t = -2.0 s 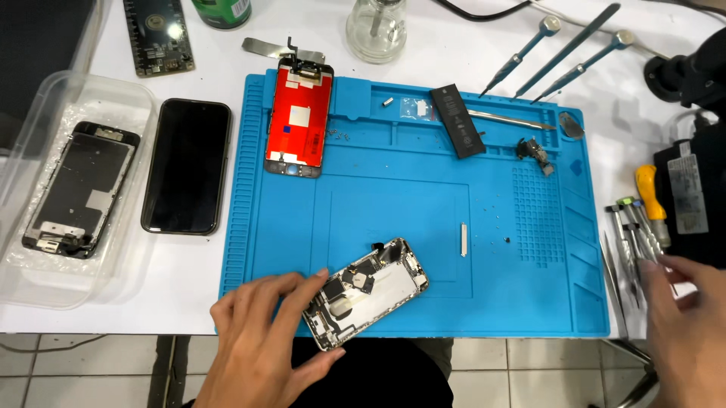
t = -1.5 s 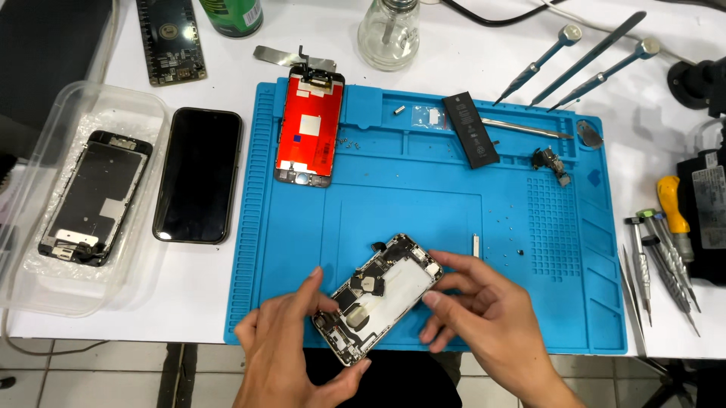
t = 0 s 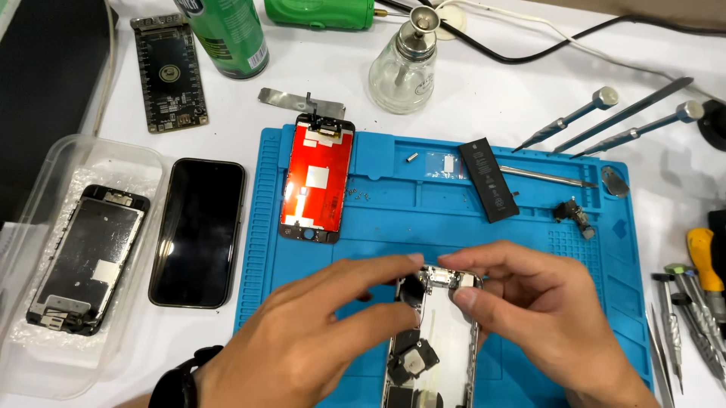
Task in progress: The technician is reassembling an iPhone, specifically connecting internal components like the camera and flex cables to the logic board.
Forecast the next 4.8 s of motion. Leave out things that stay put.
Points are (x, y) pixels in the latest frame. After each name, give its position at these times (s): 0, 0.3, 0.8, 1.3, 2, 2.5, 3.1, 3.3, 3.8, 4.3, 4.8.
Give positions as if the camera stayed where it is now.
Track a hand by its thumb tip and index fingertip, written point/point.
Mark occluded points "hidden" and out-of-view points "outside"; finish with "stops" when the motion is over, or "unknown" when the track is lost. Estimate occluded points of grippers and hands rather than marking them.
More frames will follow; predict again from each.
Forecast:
opened iPhone housing with logic board: (432, 354) (429, 365) (427, 366) (414, 371) (423, 367) (432, 369) (419, 370) (419, 368) (424, 365) (428, 368) (426, 371)
left hand: (379, 313)/(411, 317) (382, 326)/(397, 336) (382, 320)/(397, 331) (385, 323)/(388, 323) (402, 333)/(408, 319) (422, 363)/(425, 322) (405, 343)/(414, 322) (399, 340)/(414, 320) (416, 372)/(427, 291) (417, 389)/(443, 290) (408, 354)/(413, 329)
right hand: (457, 296)/(443, 263) (453, 319)/(436, 287) (450, 320)/(439, 286) (443, 333)/(435, 298) (435, 334)/(442, 287) (445, 326)/(460, 287) (438, 326)/(445, 288) (440, 320)/(443, 288) (436, 317)/(446, 288) (444, 313)/(451, 286) (453, 337)/(444, 289)

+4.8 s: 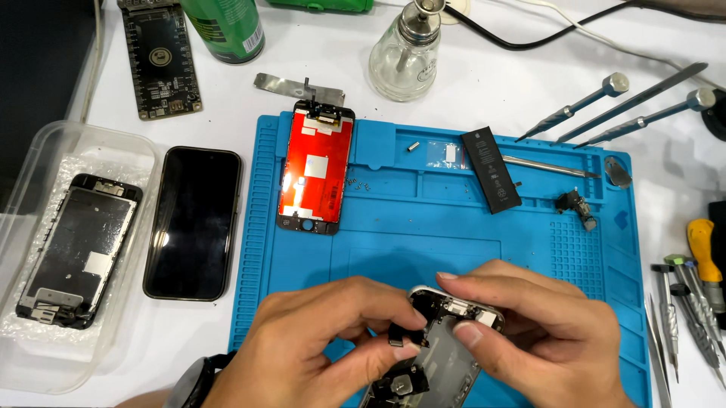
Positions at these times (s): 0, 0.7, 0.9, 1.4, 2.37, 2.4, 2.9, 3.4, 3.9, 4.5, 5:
opened iPhone housing with logic board: (431, 364) (436, 365) (439, 365) (441, 361) (442, 365) (442, 365) (429, 353) (340, 256) (335, 254) (347, 260) (361, 276)
small black flex cable assembly: (575, 206) (575, 206) (575, 206) (575, 206) (575, 206) (575, 206) (575, 206) (575, 206) (575, 206) (583, 213) (537, 311)
left hand: (413, 347)/(418, 321) (401, 344)/(411, 338) (411, 352)/(411, 330) (393, 344)/(419, 348) (414, 358)/(413, 334) (413, 358)/(413, 333) (404, 338)/(411, 322) (294, 224)/(263, 201) (292, 224)/(262, 200) (309, 232)/(278, 209) (326, 243)/(301, 218)
right hand: (458, 328)/(448, 280) (459, 335)/(460, 289) (462, 335)/(461, 285) (456, 338)/(460, 294) (463, 350)/(459, 295) (463, 351)/(459, 295) (453, 333)/(453, 282) outside (629, 224)/(623, 203) (594, 224)/(597, 216) (581, 337)/(582, 297)

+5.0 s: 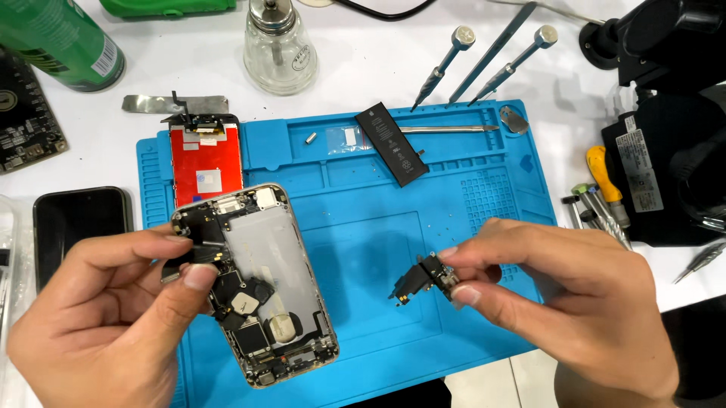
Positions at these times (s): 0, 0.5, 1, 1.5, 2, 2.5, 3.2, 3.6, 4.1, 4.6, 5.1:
opened iPhone housing with logic board: (258, 286) (305, 331) (308, 346) (300, 354) (298, 337) (293, 321) (299, 325) (301, 324) (302, 324) (316, 338) (315, 341)
small black flex cable assembly: (424, 278) (480, 166) stops
left hand: (207, 262)/(173, 243) (269, 313)/(259, 285) (280, 334)/(274, 286) (237, 327)/(255, 319) (254, 334)/(246, 303) (254, 319)/(248, 280) (257, 320)/(259, 305) (266, 309)/(257, 294) (269, 307)/(269, 295) (284, 315)/(282, 300) (288, 321)/(286, 306)
right hand: (460, 293)/(451, 256) (508, 161)/(508, 135) (341, 288)/(333, 253) (337, 301)/(327, 264) (338, 284)/(338, 245) (343, 277)/(349, 243) (352, 280)/(365, 255) (349, 281)/(364, 252) (349, 283)/(361, 254) (352, 289)/(368, 255) (351, 302)/(359, 253)

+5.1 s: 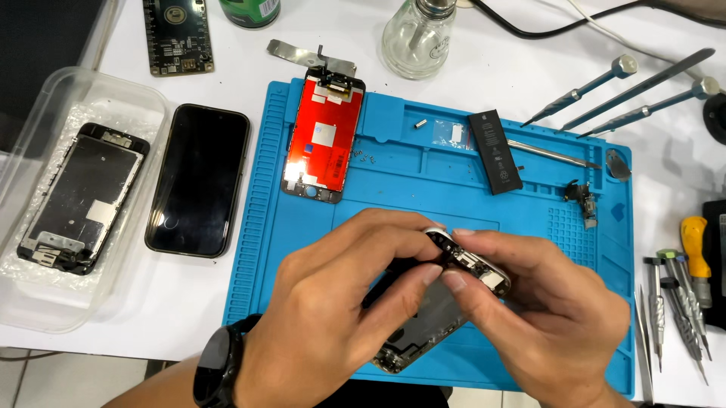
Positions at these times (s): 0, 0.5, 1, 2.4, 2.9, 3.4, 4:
opened iPhone housing with logic board: (427, 300) (431, 297) (431, 291) (436, 316) stops
left hand: (431, 269)/(432, 255) (437, 279)/(438, 258) (432, 266)/(441, 263) (433, 277)/(414, 286) (433, 275)/(415, 287) stops
right hand: (451, 281)/(474, 236) (451, 286)/(473, 241) (447, 277)/(471, 240) (455, 290)/(470, 251) (448, 291)/(460, 245) stops

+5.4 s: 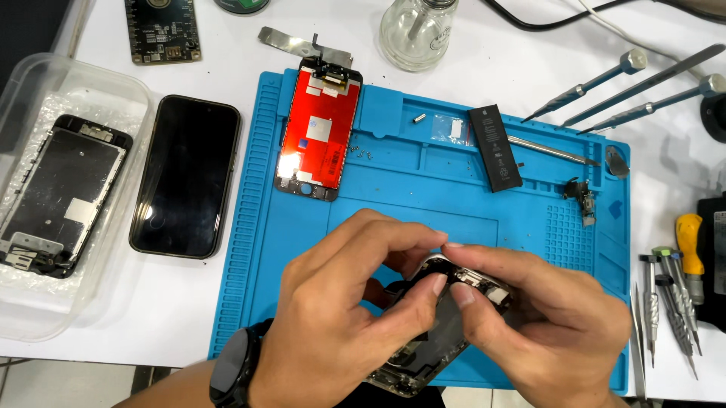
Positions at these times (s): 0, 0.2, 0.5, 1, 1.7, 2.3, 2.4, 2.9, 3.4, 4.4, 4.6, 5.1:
opened iPhone housing with logic board: (433, 325) (435, 325) (434, 331) (436, 328) (441, 328) (439, 329) (439, 330) (439, 333) (430, 331) (434, 306) (429, 312) (427, 307)
left hand: (435, 280)/(442, 244) (435, 283)/(439, 250) (435, 284)/(428, 264) (436, 284)/(432, 266) (437, 281)/(441, 256) (438, 283)/(438, 274) (439, 285)/(441, 276) (437, 280)/(438, 267) (428, 278)/(431, 269) (430, 269)/(438, 257) (431, 266)/(435, 260) (424, 262)/(434, 260)
right hand: (458, 286)/(464, 248) (457, 285)/(463, 252) (455, 292)/(457, 255) (456, 280)/(455, 253) (463, 281)/(468, 252) (458, 275)/(468, 257) (461, 275)/(469, 262) (458, 280)/(463, 261) (458, 284)/(456, 253) (452, 279)/(460, 262) stops

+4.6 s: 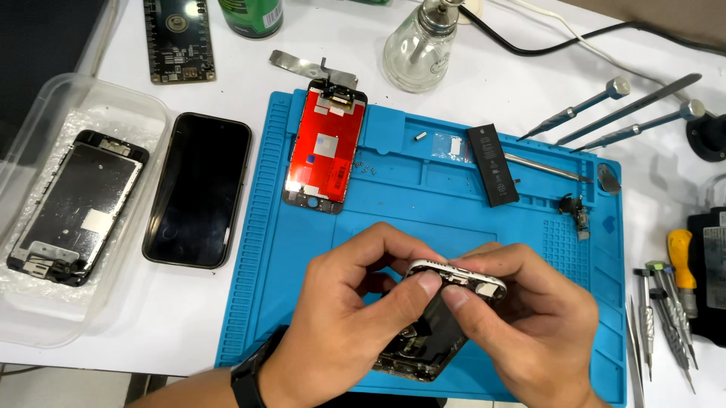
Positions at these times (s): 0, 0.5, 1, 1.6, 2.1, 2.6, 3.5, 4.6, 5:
opened iPhone housing with logic board: (432, 321) (430, 316) (428, 320) (427, 325) (431, 329) (431, 331) (430, 230) (340, 304) (336, 304)
left hand: (435, 277)/(438, 271) (428, 273)/(437, 271) (429, 269)/(432, 273) (432, 275)/(443, 270) (431, 275)/(434, 272) (431, 273)/(437, 271) (371, 266)/(382, 163) (309, 294)/(348, 199) (307, 304)/(347, 211)
right hand: (451, 293)/(460, 274) (450, 293)/(461, 275) (443, 288)/(451, 272) (448, 291)/(456, 275) (445, 298)/(454, 279) (447, 295)/(456, 274) (485, 241)/(495, 197) (415, 323)/(402, 300) (416, 312)/(401, 300)

